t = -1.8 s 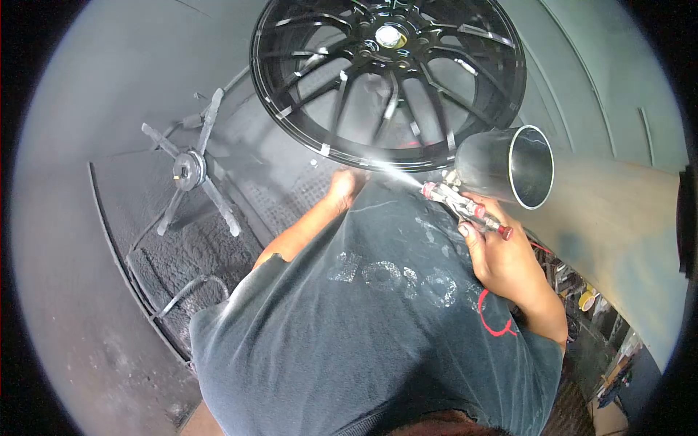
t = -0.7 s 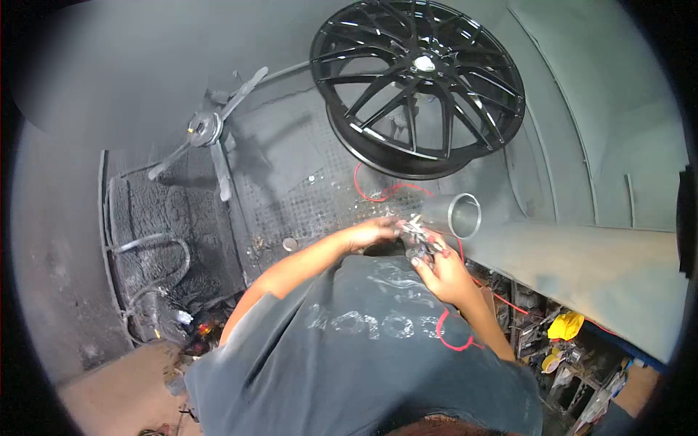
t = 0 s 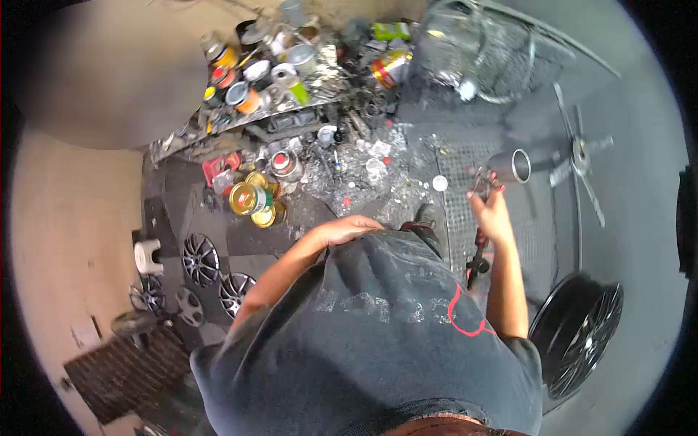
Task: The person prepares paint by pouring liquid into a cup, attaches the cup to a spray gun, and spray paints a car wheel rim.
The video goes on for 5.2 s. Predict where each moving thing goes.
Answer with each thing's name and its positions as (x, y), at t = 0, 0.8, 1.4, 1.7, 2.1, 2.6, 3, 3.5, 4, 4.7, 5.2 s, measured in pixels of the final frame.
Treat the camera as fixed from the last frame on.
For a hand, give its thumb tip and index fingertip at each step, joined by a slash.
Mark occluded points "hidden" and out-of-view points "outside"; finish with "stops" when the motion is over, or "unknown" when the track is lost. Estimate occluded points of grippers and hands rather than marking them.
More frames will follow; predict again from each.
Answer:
metal spray gun with cup: (496, 180) (466, 26) stops
green rectangular tin: (291, 84) (291, 84) (291, 84) (291, 84) (293, 84) (360, 124) (458, 123) (533, 58) (530, 43) (528, 32) (530, 31)
white paper cone strainer: hidden (281, 72) (281, 72) (281, 72) (281, 72) (280, 72) (281, 66) outside (489, 10) stops
left hand: (374, 233)/(385, 234) (339, 184)/(335, 183) (297, 230)/(297, 232) (239, 173)/(238, 176) (228, 145)/(229, 145) (284, 91)/(278, 78) (284, 63)/(285, 63) outside (474, 0)/outside (468, 1)/outside (419, 1)/outside
right hand: (471, 196)/(483, 177) (441, 13)/(449, 22) (330, 79)/(347, 55) (284, 95)/(309, 76) (278, 89)/(294, 81) (346, 128)/(369, 116) (452, 121)/(471, 118) (528, 51)/(549, 48) (525, 27)/(540, 24) (515, 12)/(527, 9) (515, 9)/(529, 8)

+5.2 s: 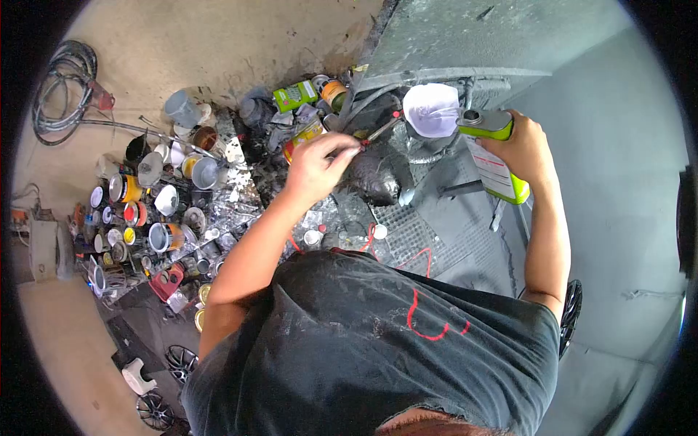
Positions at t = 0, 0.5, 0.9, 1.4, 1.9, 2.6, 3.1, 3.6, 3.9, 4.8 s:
green rectangular tin: (494, 156) (389, 166) (234, 227) (207, 212) stops
small dark green can: (144, 266) (144, 266) (144, 266) (144, 266) (146, 263) (186, 287) (324, 284) (465, 175) (476, 130) (394, 174)
small round metal cap: (144, 263) (144, 263) (144, 263) (144, 263) (144, 262) (178, 288) (317, 288) (336, 297) (331, 299) (244, 294)
left hand: (352, 151)/(352, 146) (235, 294)/(235, 292) (202, 329)/(202, 323) (189, 332)/(189, 328) (156, 263)/(140, 267) (188, 294)/(173, 280) (311, 301)/(320, 282) (343, 302)/(342, 285) (342, 308)/(338, 291) (248, 304)/(240, 288)
right hand: (486, 141)/(501, 124) (404, 167)/(421, 139) (223, 233)/(231, 214) (196, 232)/(206, 210) (272, 280)/(280, 257) (203, 294)/(182, 270) (319, 295)/(319, 258) (458, 194)/(479, 162) (476, 150)/(488, 116) (385, 186)/(401, 153)

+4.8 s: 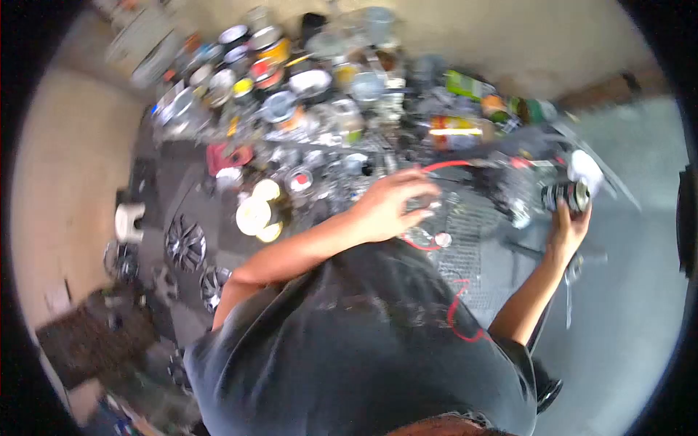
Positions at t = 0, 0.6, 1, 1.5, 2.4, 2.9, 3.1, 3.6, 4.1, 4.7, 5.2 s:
small dark green can: (565, 197) (283, 176) (278, 177) (238, 138) (241, 124) stops
small round metal cap: (423, 203) (269, 173) (268, 172) (238, 136) (241, 121) stops
large green and white paint can with gold lid: (253, 216) (253, 216) (253, 216) (253, 216) (252, 215) (253, 215) (259, 212) (340, 206) (478, 284) (608, 270) (620, 260)
left hand: (425, 214)/(435, 195) (264, 182)/(266, 164) (266, 188)/(262, 158) (240, 138)/(234, 132) (252, 220)/(247, 224) (252, 214)/(248, 214) (261, 211)/(260, 212) (348, 211)/(336, 212) (513, 296)/(496, 294) (635, 267)/(625, 239) (639, 221)/(629, 220)
right hand: (562, 200)/(578, 188) (286, 192)/(287, 163) (279, 193)/(282, 164) (336, 204)/(350, 177) (371, 250)/(384, 236) (368, 231)/(380, 219) (380, 240)/(390, 228) (415, 257)/(422, 251) (479, 298)/(473, 287) (605, 311)/(603, 301) (629, 304)/(625, 295)

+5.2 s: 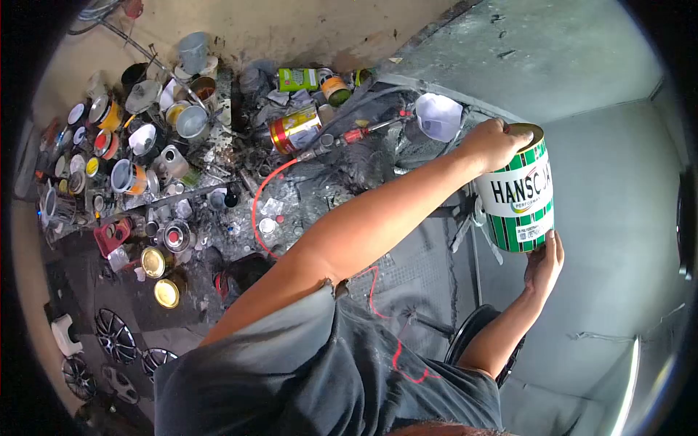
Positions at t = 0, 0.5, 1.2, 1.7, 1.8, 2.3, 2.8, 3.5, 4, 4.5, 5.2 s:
metal spray gun with cup: (395, 120) (395, 120) (395, 120) (395, 120) (395, 120) (395, 120) (398, 117) (427, 186) (338, 234) (286, 229) (226, 225)
white paper cone strainer: (438, 116) (438, 116) (438, 116) (438, 116) (438, 116) (438, 116) (438, 116) (473, 168) (355, 207) (287, 178) (91, 171)
large green and white paint can with gold lid: (517, 191) (418, 248) (164, 277) (153, 287) stops
left hand: (526, 138)/(511, 142) (429, 286)/(420, 259) (181, 276)/(171, 273) (159, 287)/(152, 283) (156, 287)/(148, 283) (219, 300)/(217, 297) (216, 325)/(213, 323) (266, 256)/(267, 250) (322, 227)/(330, 216) (247, 221)/(249, 210) (84, 183)/(73, 173)
right hand: (552, 232)/(543, 223) (412, 281)/(391, 267) (242, 304)/(249, 303) (279, 325)/(285, 323) (281, 324)/(286, 321) (354, 164)/(353, 161) (381, 115)/(392, 123) (408, 199)/(407, 183) (335, 257)/(332, 233) (290, 258)/(279, 233) (220, 258)/(222, 240)

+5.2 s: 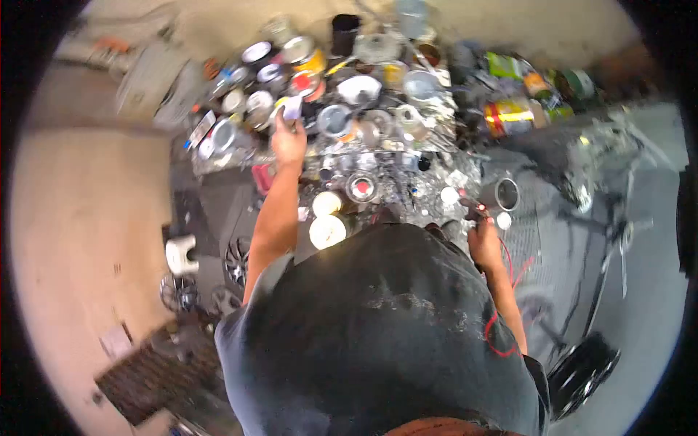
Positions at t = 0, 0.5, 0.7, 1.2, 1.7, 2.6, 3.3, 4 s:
metal spray gun with cup: (489, 203) (487, 262) (491, 282) (505, 323) (514, 344) (619, 313) (579, 368) (549, 410)
white paper cone strainer: (289, 110) (299, 127) (299, 127) (299, 127) (299, 127) (299, 127) hidden hidden
left hand: (298, 121)/(281, 109) (463, 246)/(458, 251) (473, 269)/(468, 269) (491, 310)/(486, 310) (503, 329)/(496, 326) (507, 289)/(504, 291) (582, 366)/(584, 365) (554, 406)/(554, 408)
right hand: (472, 230)/(476, 214) (464, 279)/(474, 267) (473, 295)/(479, 286) (489, 335)/(494, 328) (498, 358)/(504, 348) (604, 315)/(604, 314) (564, 362)/(565, 360) (543, 398)/(544, 398)

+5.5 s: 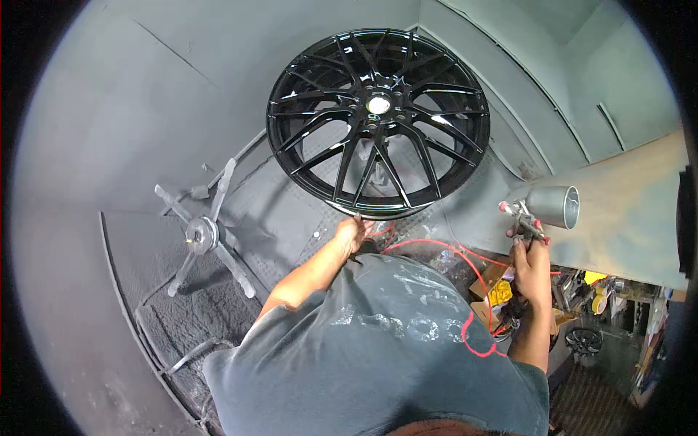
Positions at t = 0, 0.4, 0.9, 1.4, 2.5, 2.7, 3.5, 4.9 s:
metal spray gun with cup: (537, 213) (531, 206) (541, 206) (536, 196) (506, 106) (524, 105) (533, 93) (528, 91)
left hand: (357, 212)/(366, 215) (382, 221)/(390, 222) (347, 220)/(350, 220) (323, 210)/(330, 212) (324, 203)/(324, 198) (332, 211)/(335, 206) (340, 219)/(346, 215) (308, 187)/(310, 187)
right hand: (519, 243)/(516, 236) (513, 235)/(509, 228) (517, 231)/(514, 225) (509, 228)/(504, 219) (484, 140)/(492, 137) (502, 138)/(510, 137) (515, 120)/(524, 126) (511, 114)/(520, 113)

